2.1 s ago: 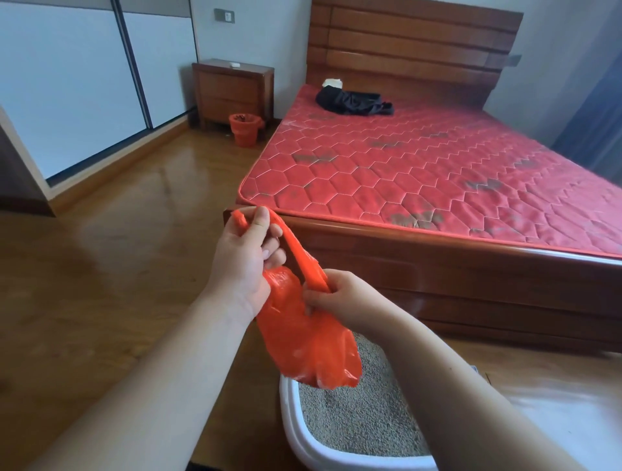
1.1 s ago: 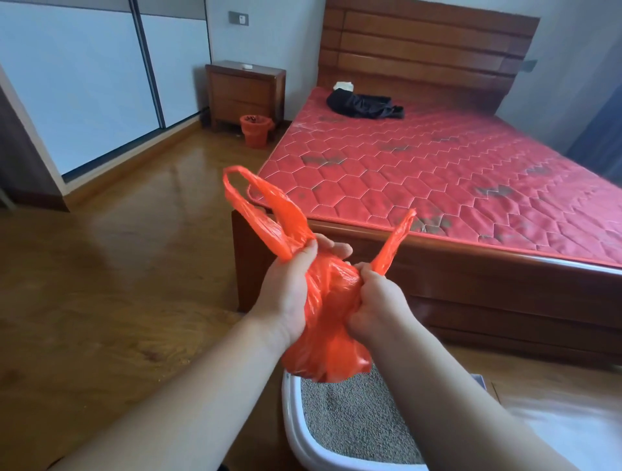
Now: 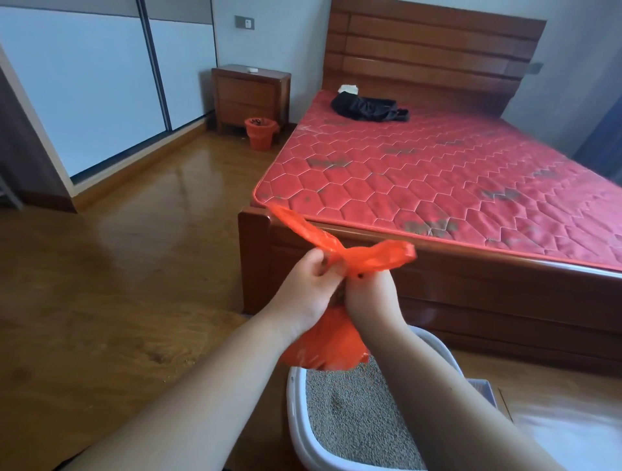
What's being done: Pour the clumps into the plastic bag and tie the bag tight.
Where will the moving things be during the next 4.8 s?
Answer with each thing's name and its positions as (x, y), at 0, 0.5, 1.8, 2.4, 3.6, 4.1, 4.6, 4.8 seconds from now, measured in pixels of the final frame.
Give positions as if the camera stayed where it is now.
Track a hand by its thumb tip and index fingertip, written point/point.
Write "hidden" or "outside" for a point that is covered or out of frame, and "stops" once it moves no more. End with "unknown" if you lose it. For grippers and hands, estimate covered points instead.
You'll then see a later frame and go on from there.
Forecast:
orange plastic bag: (330, 338) (313, 349) (326, 334) (321, 324) (311, 329) (293, 317) (332, 316) (326, 315)
left hand: (345, 255)/(350, 271) (323, 253)/(326, 274) (329, 270)/(330, 266) (327, 253)/(329, 265) (300, 245)/(321, 267) (275, 246)/(289, 263) (313, 269)/(314, 298) (305, 271)/(309, 298)
right hand: (347, 265)/(340, 274) (314, 279)/(308, 260) (333, 287)/(319, 277) (350, 279)/(349, 270) (327, 283)/(315, 295) (334, 276)/(338, 290) (371, 238)/(367, 257) (379, 233)/(377, 254)

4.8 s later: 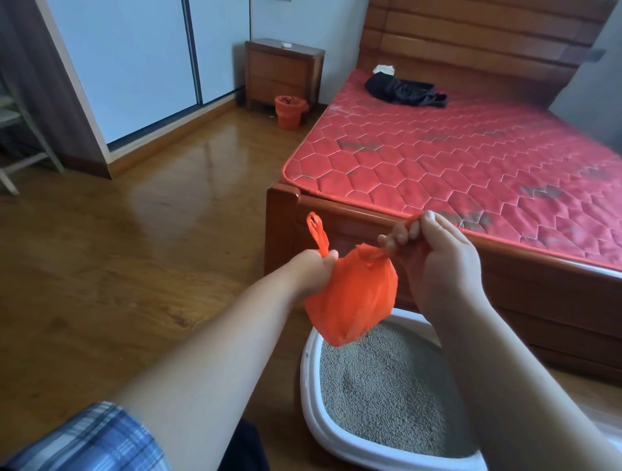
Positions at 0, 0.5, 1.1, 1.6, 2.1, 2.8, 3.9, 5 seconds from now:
orange plastic bag: (353, 294) (335, 290) (333, 303) (373, 295) (356, 292) (350, 301) (344, 299) (342, 309)
left hand: (334, 250)/(335, 277) (310, 230)/(311, 246) (312, 214)/(317, 240) (360, 256)/(356, 250) (363, 244)/(373, 243) (357, 237)/(365, 237) (361, 232)/(355, 245) (358, 227)/(358, 224)
right hand: (417, 216)/(414, 237) (407, 222)/(415, 243) (398, 235)/(404, 254) (417, 229)/(410, 198) (392, 245)/(383, 209) (383, 227)/(382, 225) (368, 254)/(352, 238) (361, 253)/(353, 222)

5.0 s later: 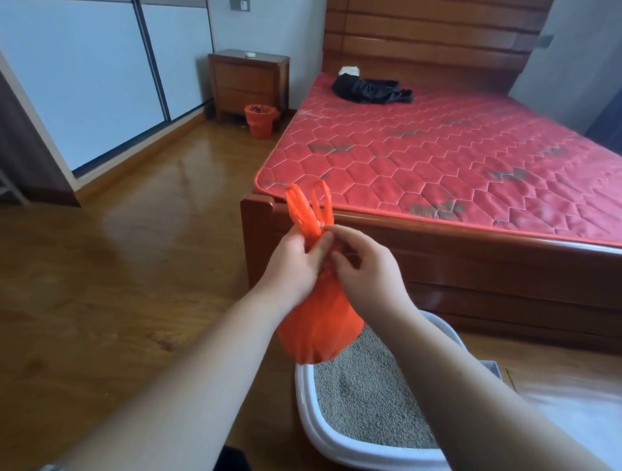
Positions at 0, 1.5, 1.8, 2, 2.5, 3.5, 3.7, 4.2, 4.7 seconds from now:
orange plastic bag: (322, 316) (318, 291) (313, 297) (315, 308) (315, 317) (322, 298) (349, 291) (313, 300) (304, 318)
left hand: (329, 231)/(329, 228) (327, 236)/(331, 229) (329, 239)/(335, 225) (324, 232)/(338, 245) (334, 248)/(344, 263) (314, 240)/(316, 264) (343, 269)/(334, 249) (314, 274)/(318, 265) (306, 299)/(307, 302)
right hand: (335, 257)/(323, 226) (349, 255)/(338, 247) (332, 255)/(338, 261) (328, 265)/(338, 275) (346, 281)/(336, 287) (352, 241)/(346, 260) (373, 234)/(360, 249) (343, 255)/(335, 256) (317, 303)/(315, 304)

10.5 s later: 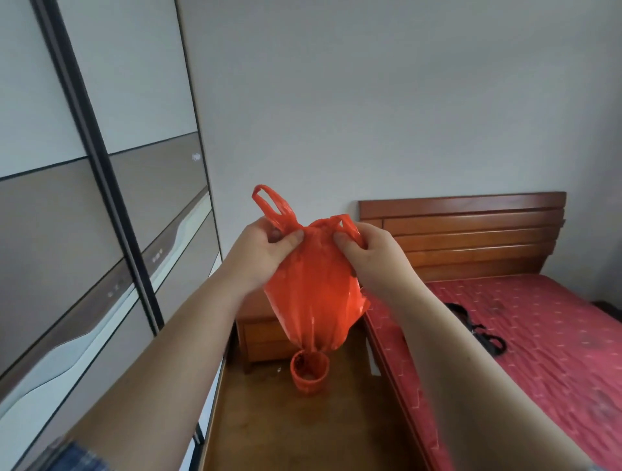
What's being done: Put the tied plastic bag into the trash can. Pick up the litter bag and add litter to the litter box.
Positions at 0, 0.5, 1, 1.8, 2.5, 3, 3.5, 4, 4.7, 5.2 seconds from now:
orange plastic bag: (316, 286) (288, 235) (285, 236) (303, 298) (309, 359) (307, 366) (307, 366) (307, 366) (307, 366) hidden
left hand: (302, 229)/(301, 230) (283, 200)/(282, 200) (279, 214)/(280, 214) (299, 287)/(299, 289) (300, 356)/(303, 354) (299, 320)/(300, 321) (303, 259)/(304, 259) (326, 212)/(328, 207) (350, 228)/(361, 224) (373, 270)/(392, 269)
right hand: (338, 229)/(333, 244) (302, 201)/(299, 210) (294, 215)/(294, 221) (308, 288)/(306, 288) (313, 351)/(314, 355) (320, 323)/(320, 325) (329, 264)/(330, 265) (355, 212)/(359, 208) (361, 234)/(375, 231) (366, 290)/(388, 295)

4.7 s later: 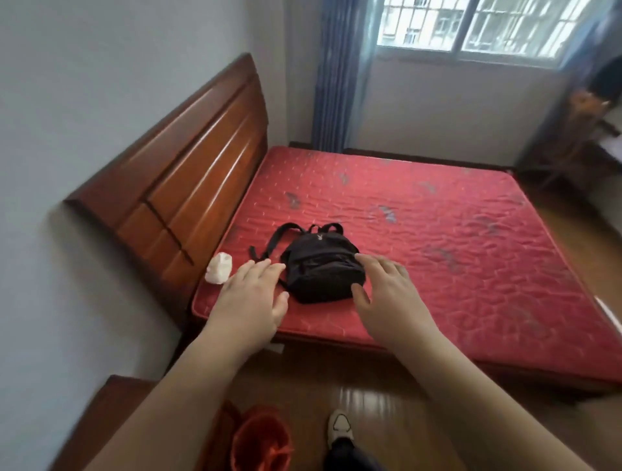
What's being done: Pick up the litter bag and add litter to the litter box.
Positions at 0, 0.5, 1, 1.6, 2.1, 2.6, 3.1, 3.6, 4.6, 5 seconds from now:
left hand: (286, 290)/(281, 259) (518, 331)/(517, 296) outside outside outside outside outside outside outside outside
right hand: (355, 285)/(357, 253) (615, 381)/outside outside outside outside outside unknown

